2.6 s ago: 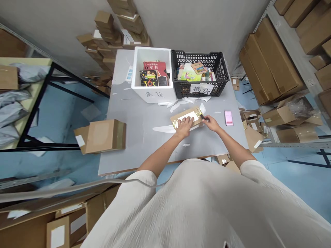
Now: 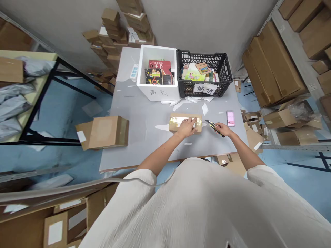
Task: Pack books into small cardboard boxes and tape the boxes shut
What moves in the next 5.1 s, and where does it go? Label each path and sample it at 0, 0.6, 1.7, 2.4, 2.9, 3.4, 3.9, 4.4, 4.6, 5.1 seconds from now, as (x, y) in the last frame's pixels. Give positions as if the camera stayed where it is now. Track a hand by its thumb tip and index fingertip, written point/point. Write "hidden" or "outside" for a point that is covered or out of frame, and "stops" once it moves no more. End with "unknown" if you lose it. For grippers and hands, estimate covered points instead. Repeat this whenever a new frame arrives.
black and yellow utility knife: (215, 127) (209, 127) (216, 118) (216, 122) (215, 120) (211, 125) stops
left hand: (194, 129)/(196, 120) (192, 124)/(196, 116) (193, 123)/(194, 117) (192, 125)/(193, 117) (192, 126)/(193, 118) (181, 126)/(181, 118) (178, 127)/(175, 117) (178, 128)/(174, 117) (178, 127)/(172, 116) (177, 129)/(176, 126)
right hand: (213, 127)/(214, 128) (211, 130)/(208, 126) (216, 122)/(215, 117) (213, 128)/(216, 126) (209, 124)/(211, 121) (199, 125)/(199, 116) (201, 125)/(201, 116) (201, 122)/(201, 116) (201, 116)/(201, 115) (202, 115)/(200, 113)

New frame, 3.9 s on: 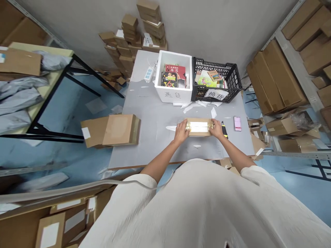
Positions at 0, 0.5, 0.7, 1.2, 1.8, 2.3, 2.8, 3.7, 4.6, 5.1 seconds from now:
translucent white wrapping bag: hidden hidden hidden (198, 127) (198, 127) (198, 127) (198, 127) (198, 127) (198, 127) (191, 128)
left hand: (189, 128)/(187, 119) (190, 129)/(186, 119) (190, 129)/(184, 117) (188, 131)/(187, 128) (187, 128)/(186, 129) (186, 142)/(192, 135) (187, 140)/(188, 127) (189, 139)/(189, 119) stops
right hand: (211, 128)/(210, 119) (211, 125)/(211, 120) (211, 119)/(211, 119) (211, 118)/(209, 116) (211, 121)/(209, 120) (207, 126)/(209, 121) (205, 126)/(208, 122) (208, 126)/(209, 120) (214, 119)/(211, 116) (197, 132)/(195, 132)

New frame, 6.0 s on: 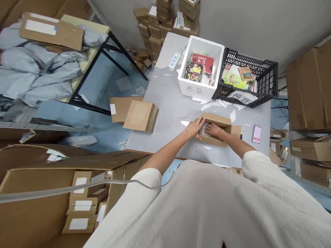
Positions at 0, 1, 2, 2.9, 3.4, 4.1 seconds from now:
small oblong cardboard box: (214, 130) (213, 130) (208, 126) (210, 126) (213, 124) (200, 109)
small pink and yellow book: hidden (215, 132) (245, 128) (238, 136) stops
translucent white wrapping bag: (205, 129) (213, 131) (250, 128) (241, 132) (237, 134) (237, 134)
left hand: (200, 141)/(206, 118) (199, 139)/(205, 118) (197, 137)/(202, 118) (197, 136)/(200, 127) (201, 134)/(201, 135) (187, 118)/(188, 120)
right hand: (209, 132)/(206, 132) (215, 130)/(214, 131) (249, 130)/(250, 131) (234, 135)/(231, 130) (227, 138)/(224, 137) (214, 123)/(211, 122)

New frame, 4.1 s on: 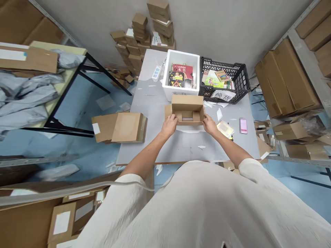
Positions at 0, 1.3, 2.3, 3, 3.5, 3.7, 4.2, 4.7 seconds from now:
translucent white wrapping bag: (225, 129) (221, 130) (218, 132) (217, 137) (211, 135) (211, 138) (212, 138) (214, 141)
left hand: (176, 122)/(178, 124) (203, 128)/(207, 126) (218, 142)/(219, 137) (215, 142)/(215, 136) (208, 138)/(212, 133) (209, 139)/(211, 138) (207, 138)/(210, 137) (214, 143)/(213, 139)
right hand: (203, 122)/(200, 122) (223, 127)/(221, 125) (227, 133)/(225, 131) (225, 135)/(222, 135) (214, 137)/(211, 137) (213, 139)/(209, 140) (218, 140)/(215, 138) (222, 137)/(221, 134)

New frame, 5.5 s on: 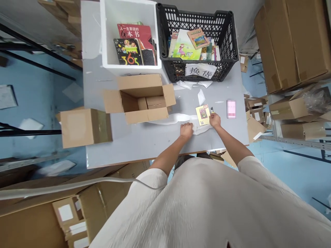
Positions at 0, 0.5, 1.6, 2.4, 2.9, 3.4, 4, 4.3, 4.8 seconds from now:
translucent white wrapping bag: (200, 129) (201, 131) (193, 103) (149, 95) (141, 97) (139, 100) stops
left hand: (191, 130)/(192, 128) (194, 129)/(196, 127) (185, 112)/(190, 108) (147, 109)/(151, 99) (150, 106)/(154, 102) (161, 104)/(166, 103) (197, 121)/(203, 117) (200, 126)/(202, 121) (200, 130)/(200, 121)
right hand: (210, 117)/(209, 116) (204, 128)/(203, 127) (188, 110)/(188, 106) (156, 106)/(152, 100) (161, 105)/(158, 102) (173, 104)/(169, 102) (210, 122)/(207, 119) (207, 124)/(205, 121) (205, 122)/(205, 119)

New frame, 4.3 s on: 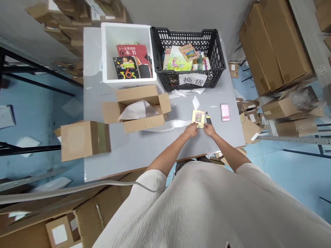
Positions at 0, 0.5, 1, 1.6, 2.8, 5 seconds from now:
small pink and yellow book: (199, 118) (199, 120) (199, 120) (198, 121) (194, 122) (182, 106)
left hand: (196, 130)/(199, 125) (197, 134)/(197, 126) (196, 139)/(198, 129) (191, 129)/(193, 123) (193, 130)/(194, 128) (174, 107)/(178, 108)
right hand: (204, 128)/(201, 125) (202, 126)/(201, 123) (202, 126)/(203, 122) (199, 124)/(199, 124) (195, 128)/(197, 126) (188, 116)/(192, 115)

